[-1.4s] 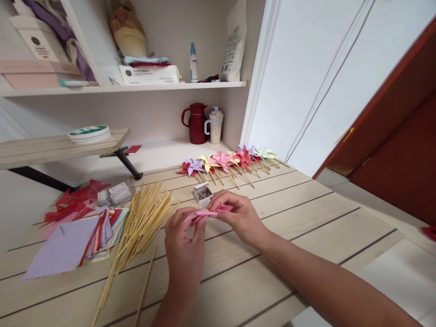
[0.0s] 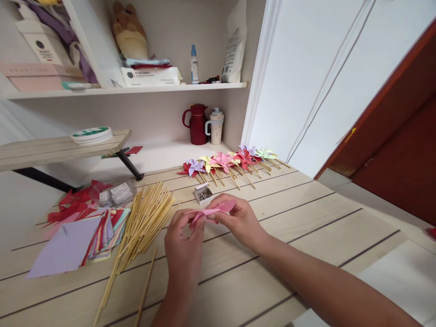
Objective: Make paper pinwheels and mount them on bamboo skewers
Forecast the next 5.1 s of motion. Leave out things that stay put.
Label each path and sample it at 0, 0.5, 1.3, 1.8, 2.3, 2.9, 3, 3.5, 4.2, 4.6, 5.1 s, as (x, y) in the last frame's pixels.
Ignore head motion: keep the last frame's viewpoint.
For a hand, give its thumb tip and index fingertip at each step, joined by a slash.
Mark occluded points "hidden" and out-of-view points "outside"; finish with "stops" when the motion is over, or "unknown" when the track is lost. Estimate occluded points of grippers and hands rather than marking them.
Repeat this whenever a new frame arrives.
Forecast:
pink paper pinwheel: (213, 212) (216, 219) (214, 205) (217, 197) (217, 197) (213, 203) (214, 203) (213, 201) (221, 188) (219, 189) (225, 188)
bamboo skewer: (147, 284) (147, 284) (147, 284) (147, 284) (147, 284) (147, 278) (158, 283) (181, 267) (211, 218) (212, 218) (187, 222)
left hand: (202, 215)/(204, 216) (199, 223)/(208, 217) (207, 213)/(207, 215) (192, 208)/(197, 211) (147, 208)/(158, 208) (144, 285)/(143, 291) (147, 282)/(151, 288) (169, 259)/(175, 266) (206, 218)/(207, 222) (207, 222)/(213, 219) (189, 208)/(192, 203)
right hand: (208, 215)/(210, 213) (216, 215)/(215, 216) (212, 206)/(215, 205) (218, 197)/(224, 198) (219, 198)/(225, 199) (215, 204)/(223, 204) (214, 204)/(222, 203) (213, 203)/(217, 201) (217, 190)/(222, 191) (215, 192)/(220, 191) (226, 189)/(227, 188)

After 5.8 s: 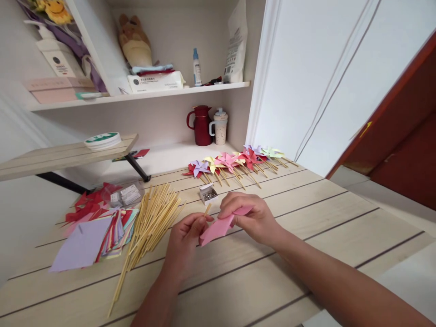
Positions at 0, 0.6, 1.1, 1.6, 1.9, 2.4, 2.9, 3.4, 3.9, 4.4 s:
bamboo skewer: (206, 213) (205, 215) (178, 206) (206, 215) (211, 218) (214, 217) (216, 216) (213, 221) stops
left hand: (207, 215)/(212, 222) (207, 216)/(214, 220) (179, 208)/(185, 210) (205, 218)/(210, 223) (210, 220)/(214, 231) (209, 225)/(214, 237) (207, 227)/(216, 227) (203, 230)/(214, 228) (203, 231)/(212, 223) (205, 231)/(213, 221)
right hand: (224, 216)/(219, 220) (228, 216)/(220, 220) (233, 212)/(226, 216) (228, 219)/(221, 223) (223, 216)/(221, 220) (223, 217)/(222, 218) (223, 217)/(223, 219) (224, 217)/(229, 210) (225, 221)/(222, 218) (224, 221)/(223, 218)

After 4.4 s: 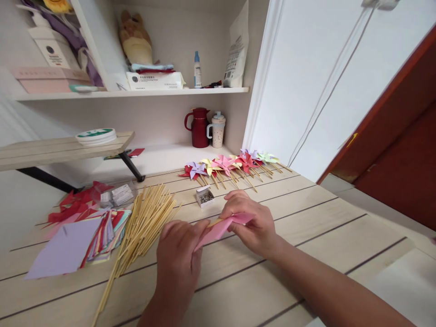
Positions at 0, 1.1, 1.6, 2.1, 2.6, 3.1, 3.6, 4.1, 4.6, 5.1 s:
pink paper pinwheel: (223, 226) (227, 220) (231, 223) (230, 224) (231, 218) (229, 217) (229, 216) (243, 229) (237, 227) (216, 233)
bamboo skewer: (211, 224) (207, 220) (208, 221) (208, 220) (208, 219) (208, 219) (207, 219) (217, 229) (207, 220) (190, 210)
left hand: (202, 234)/(211, 224) (187, 226)/(200, 217) (191, 226)/(201, 219) (188, 227)/(200, 219) (192, 227)/(203, 219) (193, 226)/(202, 218) (190, 227)/(204, 217) (197, 233)/(209, 225) (192, 228)/(202, 221) (185, 221)/(189, 217)
right hand: (223, 224)/(222, 221) (232, 218)/(229, 208) (230, 218)/(228, 214) (230, 219)/(227, 214) (231, 217)/(227, 214) (227, 214)/(226, 214) (229, 213)/(226, 203) (234, 218)/(225, 206) (225, 213)/(227, 189) (211, 223)/(210, 222)

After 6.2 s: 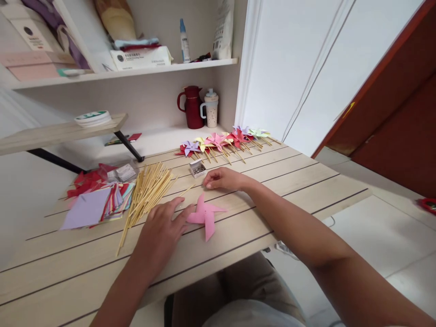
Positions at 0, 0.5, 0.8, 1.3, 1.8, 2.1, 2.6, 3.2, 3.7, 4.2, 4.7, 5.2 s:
pink paper pinwheel: (206, 213) (200, 204) (196, 188) (197, 167) (201, 174) (203, 174) (203, 178) (198, 181) (199, 189) (202, 188) (205, 184) (203, 182)
left hand: (183, 221)/(194, 207) (189, 212)/(197, 213) (186, 193)/(191, 194) (192, 173)/(191, 174) (194, 177)/(196, 179) (198, 178)/(199, 181) (198, 180)/(200, 180) (195, 184)/(195, 187) (185, 189)/(194, 183) (187, 189)/(197, 183) (191, 189)/(199, 183) (191, 187)/(198, 179)
right hand: (207, 189)/(205, 187) (208, 183)/(208, 181) (207, 172)/(208, 172) (211, 158)/(211, 148) (204, 166)/(202, 160) (203, 174)/(208, 171) (200, 178)/(208, 176) (197, 183)/(204, 179) (203, 180)/(201, 182) (203, 183)/(201, 182) (201, 180)/(200, 181) (207, 176)/(202, 177)

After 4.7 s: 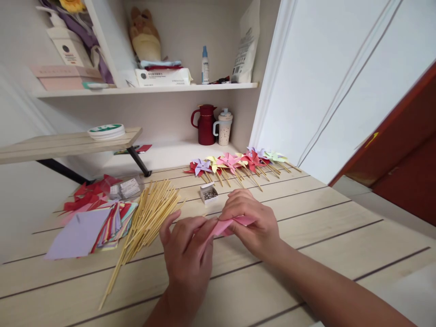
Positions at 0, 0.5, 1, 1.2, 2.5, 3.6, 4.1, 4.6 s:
pink paper pinwheel: (225, 225) (223, 223) (239, 202) (235, 202) (231, 206) (235, 205) (233, 204) (243, 170)
left hand: (206, 228)/(219, 224) (207, 228)/(217, 219) (176, 209)/(180, 209) (188, 218)/(187, 216) (166, 216)/(163, 215) (168, 217)/(171, 218) (163, 217)/(168, 216) (208, 215)/(212, 218)
right hand: (222, 222)/(221, 222) (230, 218)/(224, 219) (240, 197)/(239, 202) (238, 197)/(238, 200) (232, 201)/(233, 205) (234, 201)/(235, 206) (233, 201)/(233, 203) (242, 175)/(245, 180)

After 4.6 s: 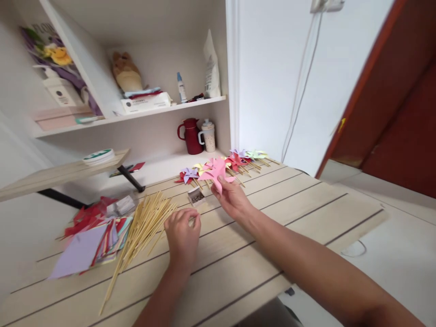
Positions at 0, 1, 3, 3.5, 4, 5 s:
pink paper pinwheel: (217, 172) (226, 168) (225, 172) (222, 170) (209, 171) (210, 185)
bamboo skewer: hidden hidden outside outside outside (195, 231)
left hand: (195, 216)/(199, 218) (207, 235)/(214, 237) outside unknown
right hand: (215, 176)/(220, 180) (226, 170)/(229, 173) (225, 173)/(228, 175) (222, 174)/(226, 174) (209, 172)/(212, 173) (209, 188)/(212, 187)

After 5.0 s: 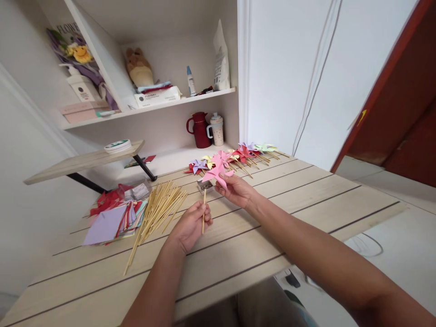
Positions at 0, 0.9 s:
pink paper pinwheel: (219, 172) (207, 182)
bamboo skewer: (204, 212) (190, 193)
left hand: (211, 205)/(207, 207) (197, 190)/(197, 188)
right hand: (217, 174)/(220, 174) (207, 183)/(206, 182)

